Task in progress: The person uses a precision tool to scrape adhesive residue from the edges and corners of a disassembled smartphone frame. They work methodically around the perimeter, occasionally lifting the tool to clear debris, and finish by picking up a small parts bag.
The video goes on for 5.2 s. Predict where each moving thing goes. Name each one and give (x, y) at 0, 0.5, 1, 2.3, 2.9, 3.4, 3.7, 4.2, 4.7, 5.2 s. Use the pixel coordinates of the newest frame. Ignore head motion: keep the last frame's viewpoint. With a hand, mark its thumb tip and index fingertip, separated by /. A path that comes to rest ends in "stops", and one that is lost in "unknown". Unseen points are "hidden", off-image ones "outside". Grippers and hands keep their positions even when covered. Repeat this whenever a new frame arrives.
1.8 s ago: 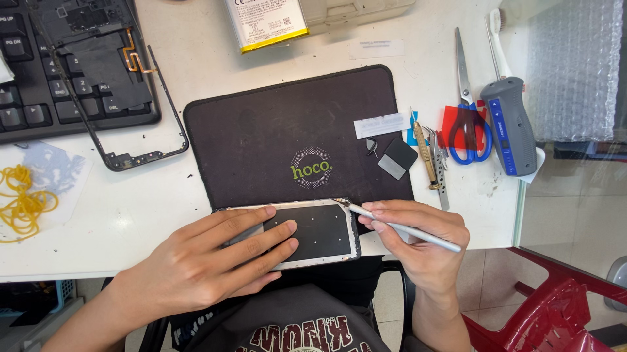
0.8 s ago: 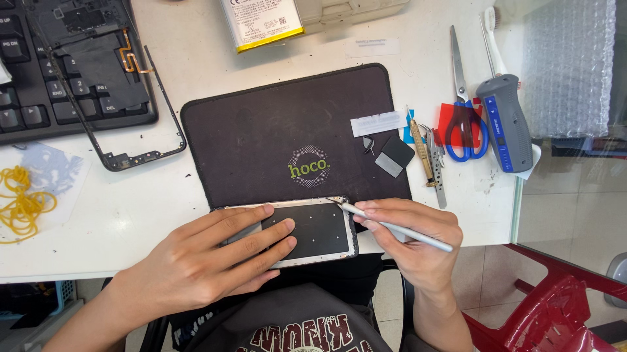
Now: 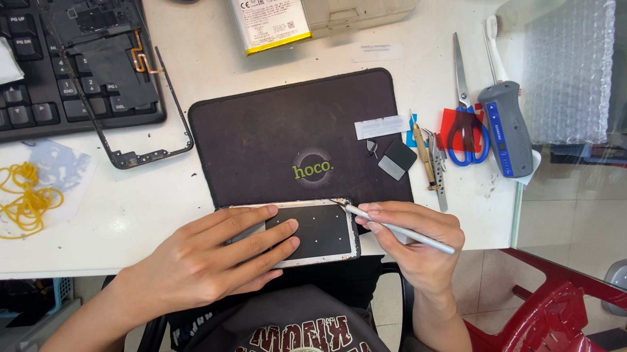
silver precision knife: (393, 226) (393, 225) (388, 226) (408, 225) (404, 226) (409, 228) (407, 225) (410, 219) stops
right hand: (371, 224)/(373, 210) (370, 222)/(372, 210) (368, 225)/(370, 211) (386, 219)/(389, 208) (382, 220)/(386, 208) (384, 220)/(389, 210) (382, 220)/(385, 207) (383, 212)/(384, 200) stops

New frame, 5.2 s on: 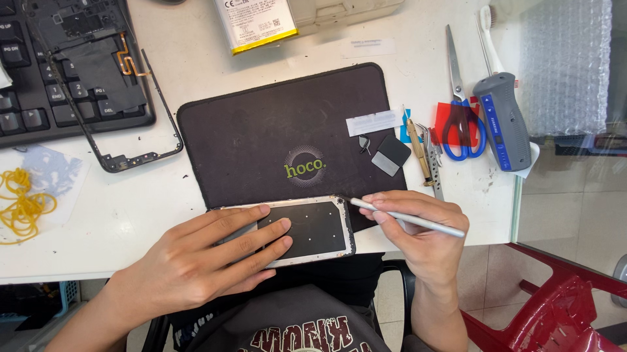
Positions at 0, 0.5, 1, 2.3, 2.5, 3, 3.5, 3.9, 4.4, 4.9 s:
silver precision knife: (402, 216) (366, 220) (394, 236) (411, 221) (406, 223) (400, 233) (397, 235) (397, 238) (395, 238) (398, 230)
left hand: (270, 273)/(286, 240) (269, 273)/(286, 240) (269, 271)/(287, 242) (300, 259)/(303, 227) stops
right hand: (375, 210)/(375, 199) (345, 222)/(345, 205) (371, 238)/(376, 222) (384, 211)/(389, 199) (382, 212)/(387, 201) (376, 216)/(382, 208) stops

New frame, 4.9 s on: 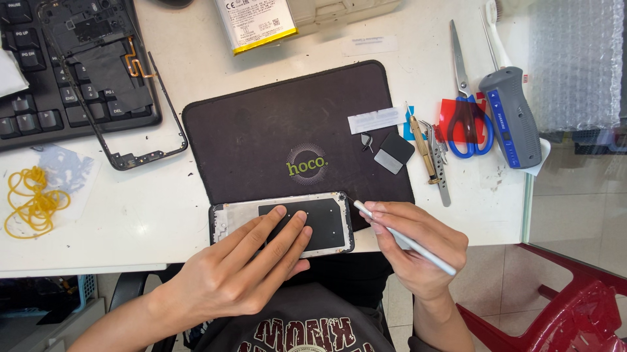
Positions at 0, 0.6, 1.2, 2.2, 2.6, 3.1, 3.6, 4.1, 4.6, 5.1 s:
silver precision knife: (399, 234) (394, 228) (378, 220) (375, 220) (379, 216) (379, 215) (374, 220) (379, 219) (377, 220) (370, 222)
right hand: (376, 220)/(378, 212) (371, 220)/(371, 209) (354, 219)/(354, 206) (349, 218)/(350, 202) (355, 213)/(357, 197) (355, 212)/(356, 197) (352, 213)/(356, 199) (353, 212)/(358, 199) (352, 213)/(357, 200) (347, 217)/(351, 202)

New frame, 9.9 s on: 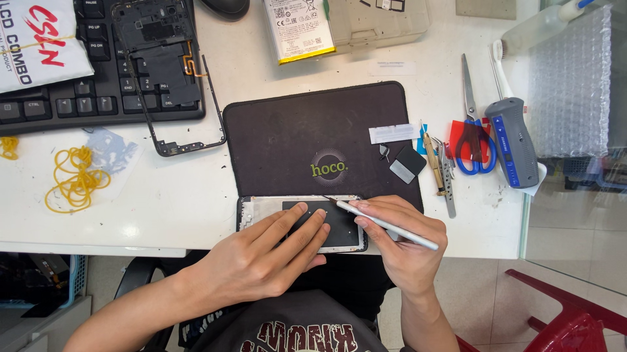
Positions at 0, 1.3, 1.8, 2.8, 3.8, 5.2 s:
right hand: (358, 219)/(362, 204) (362, 214)/(369, 200) (362, 213)/(368, 198) (356, 211)/(362, 196) (355, 212)/(359, 199) (346, 212)/(351, 199)

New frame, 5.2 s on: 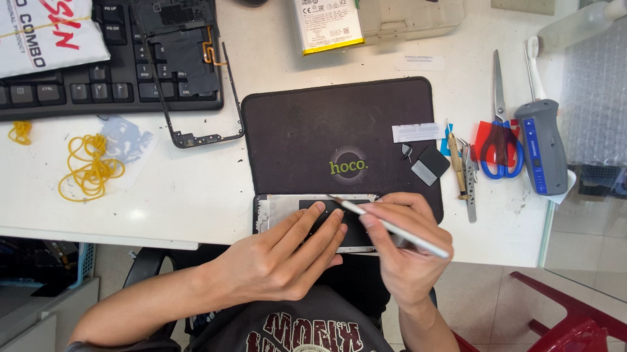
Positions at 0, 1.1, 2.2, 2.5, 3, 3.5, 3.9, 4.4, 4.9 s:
silver precision knife: (387, 225) (364, 228) (371, 226) (422, 233) (351, 189) (414, 196) (421, 179) (451, 247) (421, 264)
smartphone frame with silver plate and black pad: (317, 224) (317, 222) (318, 225) (319, 226) (318, 226) (318, 224) (315, 226) (316, 232) (325, 236)
left hand: (337, 260)/(338, 226) (339, 259)/(336, 225) (337, 259)/(332, 226) (337, 262)/(336, 227) (328, 263)/(336, 236) (321, 265)/(337, 236) (320, 271)/(336, 242) (321, 272)/(338, 247) (332, 270)/(341, 245)
right hand: (362, 216)/(368, 203) (350, 218)/(357, 207) (349, 220)/(355, 206) (391, 221)/(401, 208) (318, 203)/(322, 184) (373, 201)/(374, 186) (377, 188)/(377, 175) (419, 256)/(410, 219) (401, 259)/(407, 241)

